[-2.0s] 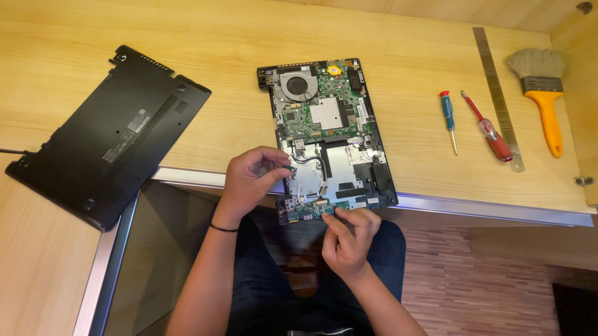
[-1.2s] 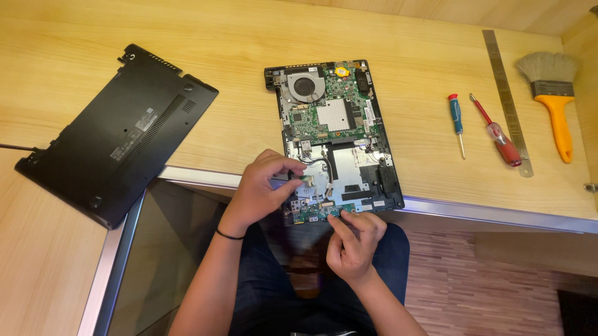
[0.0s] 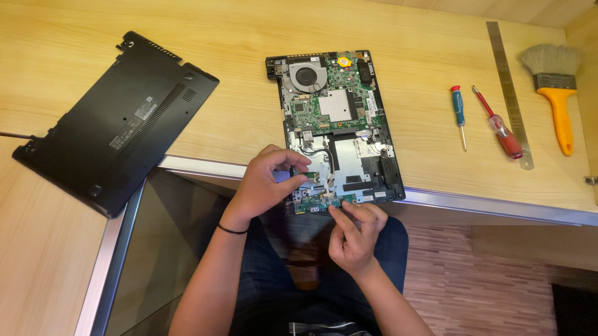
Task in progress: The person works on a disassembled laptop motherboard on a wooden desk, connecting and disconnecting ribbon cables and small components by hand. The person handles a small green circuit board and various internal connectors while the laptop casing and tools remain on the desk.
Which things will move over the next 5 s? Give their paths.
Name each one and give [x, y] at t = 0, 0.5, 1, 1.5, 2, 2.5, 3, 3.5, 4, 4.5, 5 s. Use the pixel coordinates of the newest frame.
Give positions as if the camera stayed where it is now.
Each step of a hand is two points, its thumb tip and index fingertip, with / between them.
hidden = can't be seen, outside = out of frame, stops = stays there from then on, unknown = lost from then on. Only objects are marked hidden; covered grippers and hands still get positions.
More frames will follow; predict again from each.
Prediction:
small green circuit board with white ribbon cable: [311, 176] [306, 173] [304, 171] [343, 180] [418, 137] [414, 138] [408, 130] [408, 130] [407, 130] [410, 129] [403, 137]
open laptop chassis with exposed motherboard: [337, 132] [337, 132] [337, 132] [337, 132] [336, 128] [319, 116] [317, 114] [337, 119] [342, 120] stops
left hand: [307, 180]/[308, 164] [303, 175]/[300, 159] [301, 174]/[295, 157] [339, 184]/[343, 171] [318, 209]/[328, 192] [276, 180]/[292, 170] [278, 178]/[291, 171] [298, 193]/[318, 179] [316, 185]/[306, 159] [322, 192]/[317, 167] [383, 155]/[399, 135]
right hand: [344, 216]/[329, 209] [350, 219]/[334, 214] [379, 192]/[372, 184] [349, 186]/[348, 173] [420, 142]/[425, 132] [417, 142]/[421, 133] [409, 143]/[413, 135] [410, 143]/[415, 134] [413, 142]/[416, 134] [409, 143]/[415, 133] [400, 152]/[407, 140]

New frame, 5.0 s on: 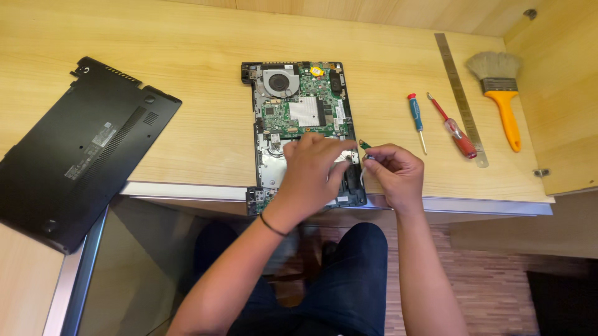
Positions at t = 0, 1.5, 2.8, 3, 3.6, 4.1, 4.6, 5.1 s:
small green circuit board with white ribbon cable: [364, 146] [310, 157] [247, 149] [249, 151] [255, 154] [257, 156] stops
left hand: [344, 165]/[357, 145] [303, 163]/[306, 156] [249, 155]/[246, 144] [252, 158]/[251, 146] [255, 159]/[255, 148] [257, 161]/[257, 152] stops
right hand: [363, 161]/[368, 148] [352, 171]/[349, 165] [370, 158]/[365, 154] stops

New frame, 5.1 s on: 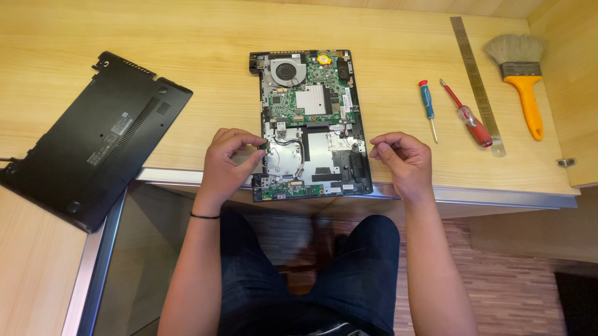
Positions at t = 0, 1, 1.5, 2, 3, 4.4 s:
small green circuit board with white ribbon cable: [263, 147] [255, 147] [256, 146] [257, 147] [259, 148] [304, 198]
left hand: [264, 150]/[264, 142] [257, 152]/[256, 142] [257, 152]/[255, 141] [260, 153]/[257, 143] [261, 154]/[257, 143] [297, 204]/[307, 185]

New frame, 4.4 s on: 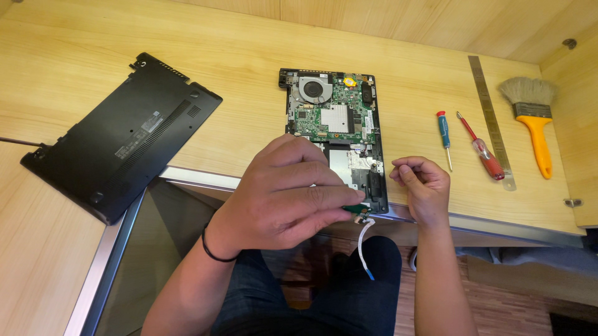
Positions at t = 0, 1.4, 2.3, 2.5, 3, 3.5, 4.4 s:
small green circuit board with white ribbon cable: [356, 209] [303, 140] [306, 143] [339, 159] stops
left hand: [349, 214]/[359, 197] [302, 142]/[304, 132] [308, 150]/[313, 135] [306, 146]/[311, 135] [312, 156]/[317, 151] [290, 135]/[303, 134] [291, 136]/[303, 135]
right hand: [401, 167]/[397, 161] [368, 167]/[368, 162] [344, 153]/[344, 150] [345, 166]/[344, 164] [342, 165]/[341, 168] [341, 165]/[342, 166] [346, 164]/[342, 155]

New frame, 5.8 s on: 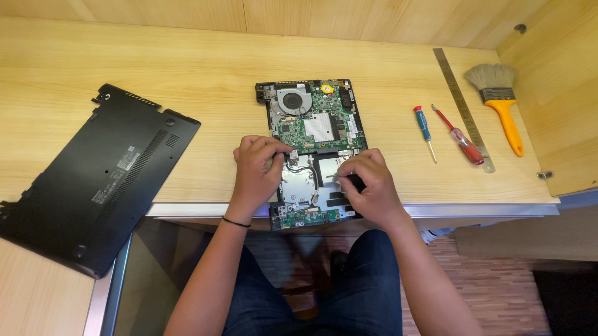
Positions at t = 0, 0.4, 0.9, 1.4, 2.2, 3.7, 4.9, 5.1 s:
small green circuit board with white ribbon cable: [335, 179] [352, 180] [374, 199] [362, 233] [367, 277] [374, 211] [338, 145] [338, 144]
left hand: [280, 155]/[292, 153] [281, 156]/[293, 154] [283, 159]/[299, 157] [354, 242]/[357, 233] [355, 280]/[352, 273] [306, 219]/[308, 211] [269, 169]/[274, 166] [270, 169]/[275, 167]
right hand: [340, 178]/[340, 177] [355, 175]/[355, 184] [377, 197]/[370, 210] [372, 230]/[372, 238] [377, 283]/[381, 256] [377, 219]/[382, 206] [335, 151]/[334, 140] [336, 151]/[333, 139]

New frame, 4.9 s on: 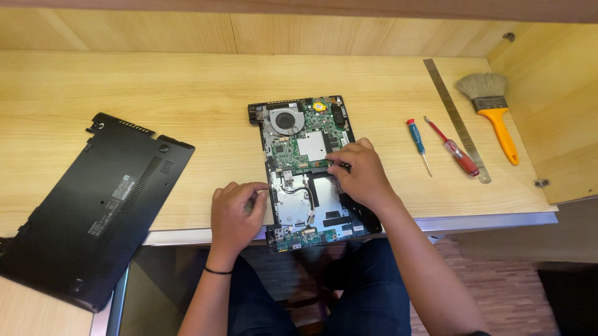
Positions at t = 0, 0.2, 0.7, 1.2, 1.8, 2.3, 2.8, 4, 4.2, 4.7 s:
left hand: [263, 193]/[269, 190] [264, 193]/[270, 190] [294, 185]/[305, 178] [304, 161]/[314, 164] [305, 164]/[308, 166] [305, 168]/[312, 167] [307, 169]/[311, 161] [306, 169]/[314, 165] stops
right hand: [329, 169]/[327, 159] [330, 170]/[327, 158] [339, 172]/[338, 161] [339, 171]/[337, 165] [331, 166]/[330, 164] [337, 168]/[338, 165] [335, 169]/[334, 168] [340, 164]/[335, 163] [341, 165]/[338, 165] [349, 163]/[345, 162]

